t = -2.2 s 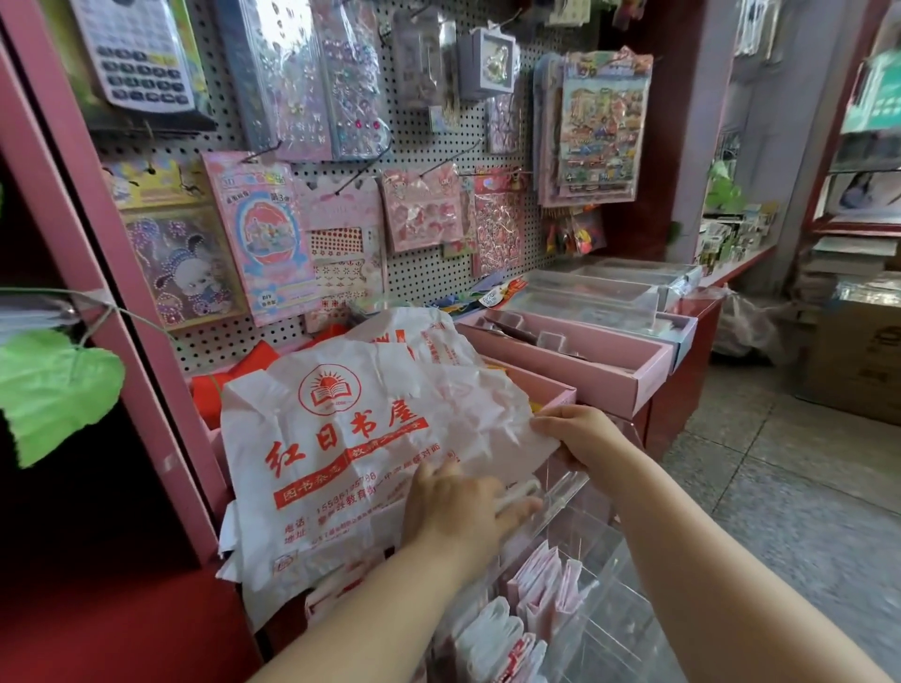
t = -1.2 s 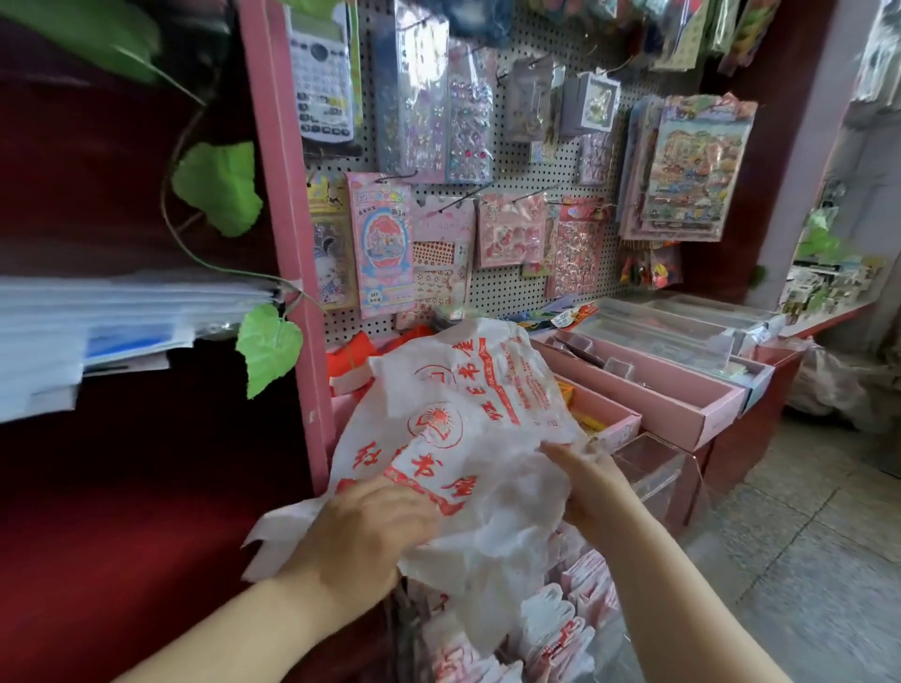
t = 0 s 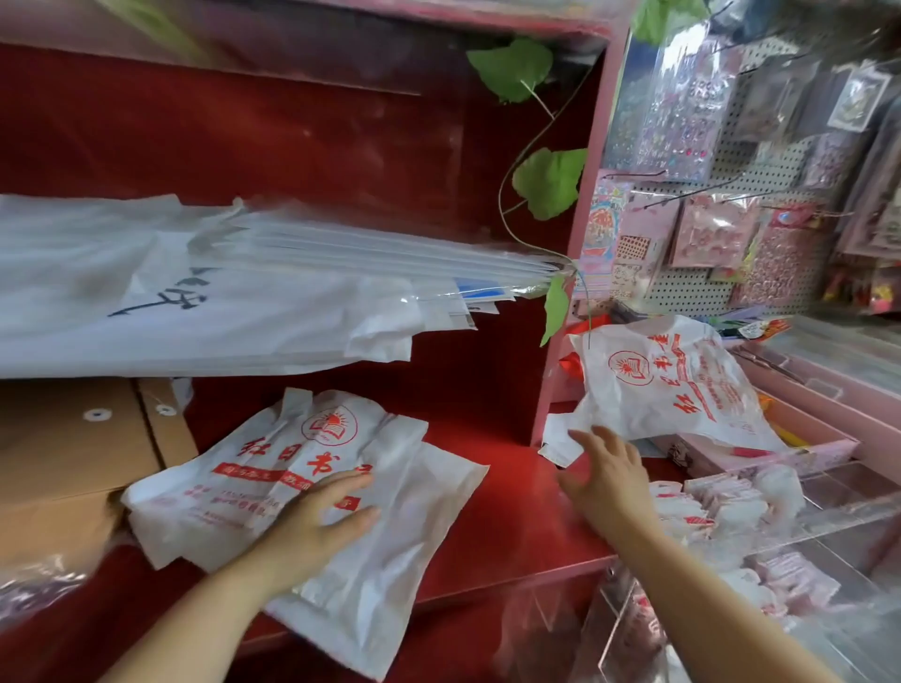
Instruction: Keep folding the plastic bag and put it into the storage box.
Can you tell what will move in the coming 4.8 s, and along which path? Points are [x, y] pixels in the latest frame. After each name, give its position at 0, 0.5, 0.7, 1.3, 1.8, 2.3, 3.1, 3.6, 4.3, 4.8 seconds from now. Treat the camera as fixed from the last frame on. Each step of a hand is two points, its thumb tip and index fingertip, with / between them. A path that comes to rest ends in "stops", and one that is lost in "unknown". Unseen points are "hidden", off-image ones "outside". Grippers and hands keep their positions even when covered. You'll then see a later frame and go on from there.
white plastic bag with red print: [303, 493] [326, 472] [333, 462] [279, 399] stops
white plastic bag with red print: [670, 380] [670, 380] [666, 388] [671, 392] [692, 469] [572, 510] [323, 501] [323, 490] [319, 508] [366, 548]
left hand: [390, 510]/[385, 470] [451, 489]/[418, 484] [457, 488]/[422, 451] [453, 493]/[426, 452] [586, 442]/[597, 482] [496, 494]/[496, 481] [287, 583]/[315, 487] [321, 553]/[306, 478] outside/[286, 660] [159, 623]/[159, 646]
right hand: [553, 462]/[565, 417] [525, 441]/[569, 394] [525, 439]/[546, 410] [633, 415]/[642, 424] [621, 562]/[606, 554] [599, 608]/[591, 533] [395, 509]/[414, 475] [410, 470]/[429, 419] [432, 577]/[402, 577] [501, 555]/[490, 575]

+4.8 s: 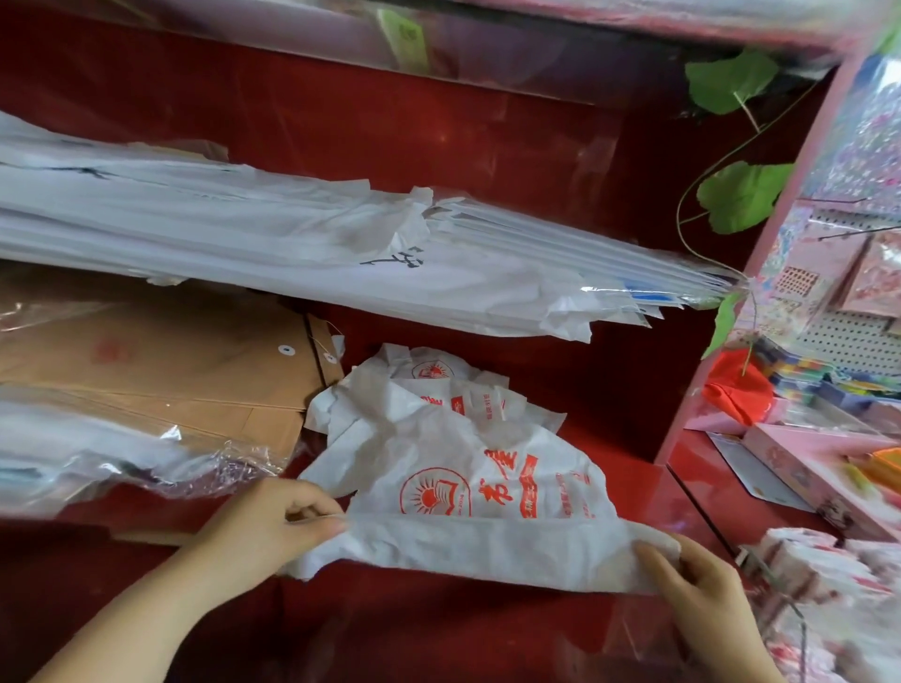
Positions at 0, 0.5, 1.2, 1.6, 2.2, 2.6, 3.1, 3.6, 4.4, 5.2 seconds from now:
white plastic bag with red print: [479, 518] [478, 496] [491, 489] [491, 482] [488, 513] [473, 503] [491, 547] [519, 559] [546, 567] [584, 591]
left hand: [347, 517]/[358, 531] [384, 397]/[368, 410] [414, 474]/[379, 491] [415, 431]/[385, 473] [376, 449]/[369, 489] [362, 446]/[356, 481] [517, 473]/[491, 450] [553, 487]/[528, 501] [539, 490]/[521, 484] [546, 544]/[534, 516]
right hand: [633, 553]/[629, 564] [627, 501]/[634, 521] [638, 506]/[654, 531] [647, 503]/[636, 511] [619, 489]/[621, 514] [609, 483]/[611, 503] [602, 488]/[601, 486] [631, 471]/[626, 472] [642, 469]/[634, 469] [632, 482]/[635, 493]

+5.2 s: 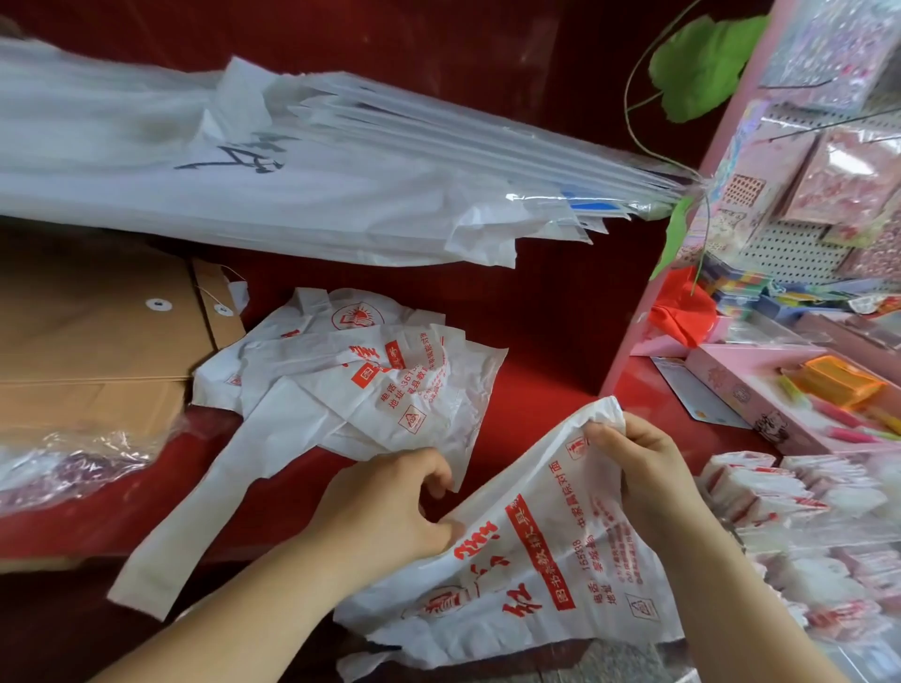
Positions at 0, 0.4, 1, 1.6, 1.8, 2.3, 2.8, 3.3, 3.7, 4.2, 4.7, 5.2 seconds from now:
white plastic bag with red print: [521, 556] [486, 542] [484, 544] [477, 521] [482, 519] [484, 463] [476, 453] [439, 464] [421, 447] [442, 457] [462, 474] [467, 459]
left hand: [477, 510]/[464, 478] [413, 462]/[413, 465] [287, 467]/[312, 452] [286, 408]/[283, 431] [268, 426]/[273, 414] [266, 293]/[255, 267] [442, 546]/[421, 503] [422, 502]/[415, 469] [538, 465]/[533, 420] [414, 531]/[405, 416] [327, 523]/[308, 547] [254, 387]/[261, 391]
right hand: [574, 426]/[577, 441] [590, 418]/[586, 431] [601, 439]/[594, 446] [603, 424]/[597, 438] [600, 420]/[593, 435] [601, 353]/[591, 369] [577, 373]/[599, 353] [598, 549]/[556, 447] [543, 454]/[525, 461] [573, 604]/[558, 449] [624, 509]/[623, 519] [628, 434]/[625, 459]

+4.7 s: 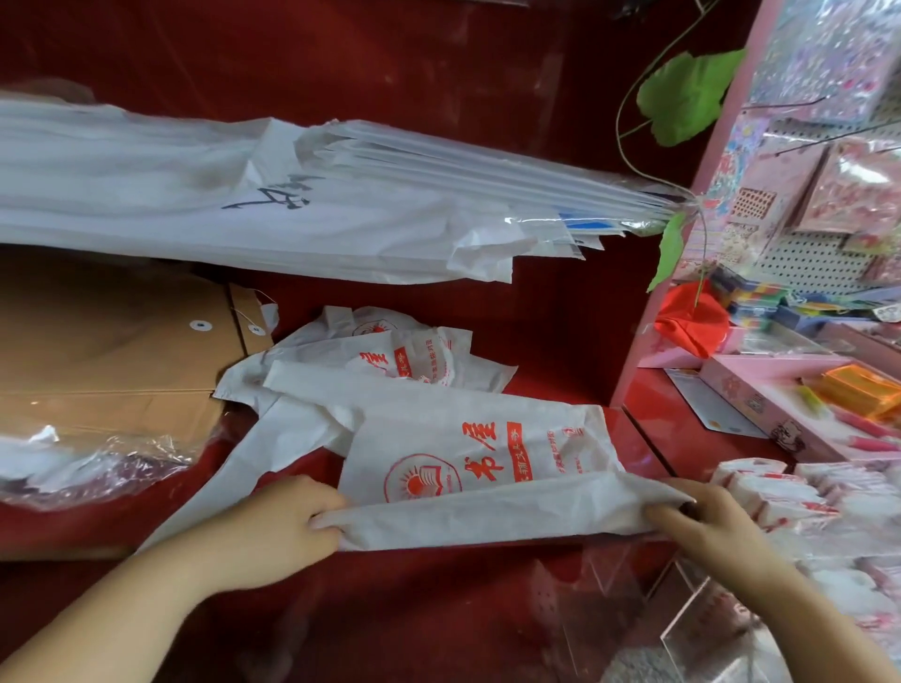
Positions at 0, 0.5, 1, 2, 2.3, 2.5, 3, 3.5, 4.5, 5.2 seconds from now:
white plastic bag with red print: [472, 476] [477, 463] [471, 472] [447, 490] [420, 496] [418, 494] [426, 497] [424, 496] [492, 453] [496, 469]
left hand: [347, 519]/[329, 540] [283, 396]/[289, 399] [463, 430]/[466, 408] [468, 494]/[450, 498] [539, 443]/[534, 409] [541, 460]/[525, 413] [336, 542]/[355, 433] [353, 525]/[351, 551] [400, 505]/[476, 491] [442, 537]/[463, 535]
right hand: [630, 512]/[629, 522] [634, 440]/[631, 464] [608, 430]/[610, 447] [569, 447]/[563, 424] [569, 464]/[528, 419] [562, 461]/[534, 417] [554, 451]/[543, 416] [542, 477]/[525, 486] [550, 543]/[530, 502] [553, 538]/[542, 522]

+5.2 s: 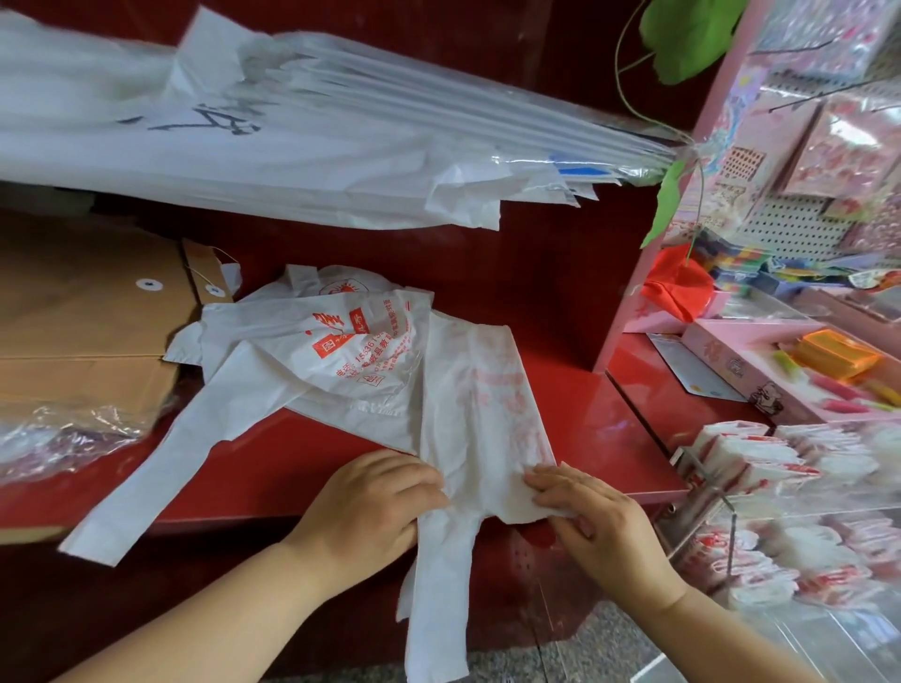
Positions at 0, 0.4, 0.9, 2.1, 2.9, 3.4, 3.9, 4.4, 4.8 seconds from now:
white plastic bag with red print: [479, 437] [479, 419] [485, 413] [477, 420] [484, 428] [493, 435] [478, 442] [485, 463] [471, 452]
left hand: [421, 508]/[443, 505] [448, 427]/[418, 468] [448, 417]/[423, 409] [436, 442]/[417, 471] [464, 461]/[475, 458] [469, 490]/[469, 482] [426, 429]/[435, 402] [444, 527]/[444, 490] [425, 441]/[416, 395]
right hand: [537, 506]/[526, 490] [527, 467]/[531, 482] [527, 430]/[531, 427] [534, 460]/[554, 500] [539, 456]/[519, 437] [553, 495]/[533, 476] [534, 428]/[542, 391] [529, 509]/[506, 463] [523, 448]/[522, 424]

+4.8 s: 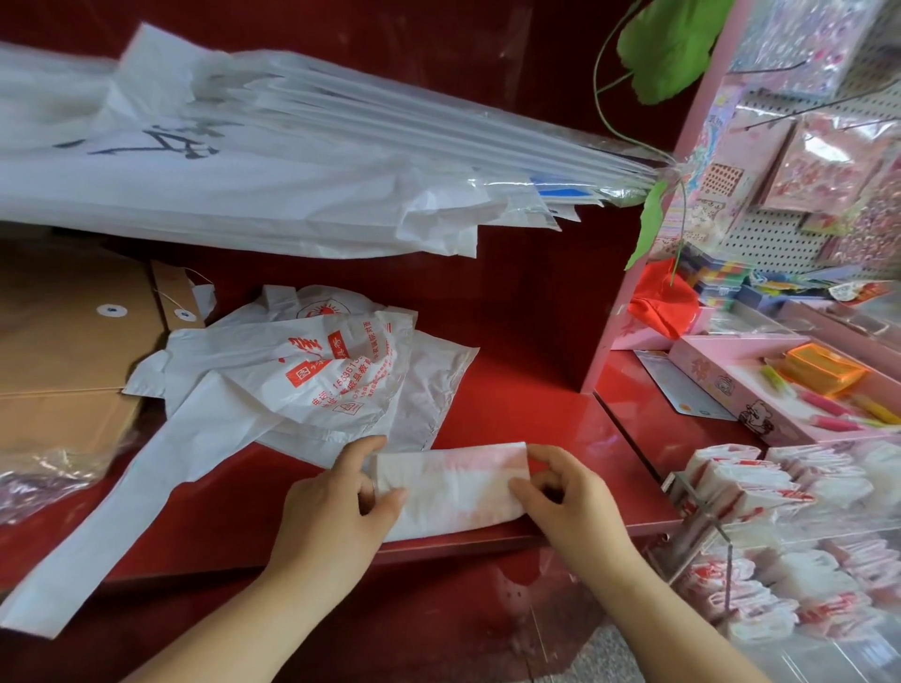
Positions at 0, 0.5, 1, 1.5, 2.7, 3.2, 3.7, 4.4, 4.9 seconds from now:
white plastic bag with red print: [453, 489] [454, 524] [597, 533] [818, 430] outside outside outside hidden hidden
white plastic bag with red print: [293, 377] [293, 377] [293, 377] [293, 377] [293, 377] [293, 377] [293, 377] [313, 385] [375, 456]
left hand: [405, 475]/[396, 425] [415, 590]/[442, 515] [553, 505]/[547, 502] [761, 403]/[753, 398] outside/[890, 438] outside [563, 513]/[617, 528] [308, 497]/[308, 511] [265, 584]/[270, 439]
right hand: [510, 478]/[508, 453] [487, 499]/[478, 459] [613, 540]/[620, 534] outside outside outside [672, 487]/[660, 460] [380, 413]/[362, 412] [472, 506]/[465, 508]

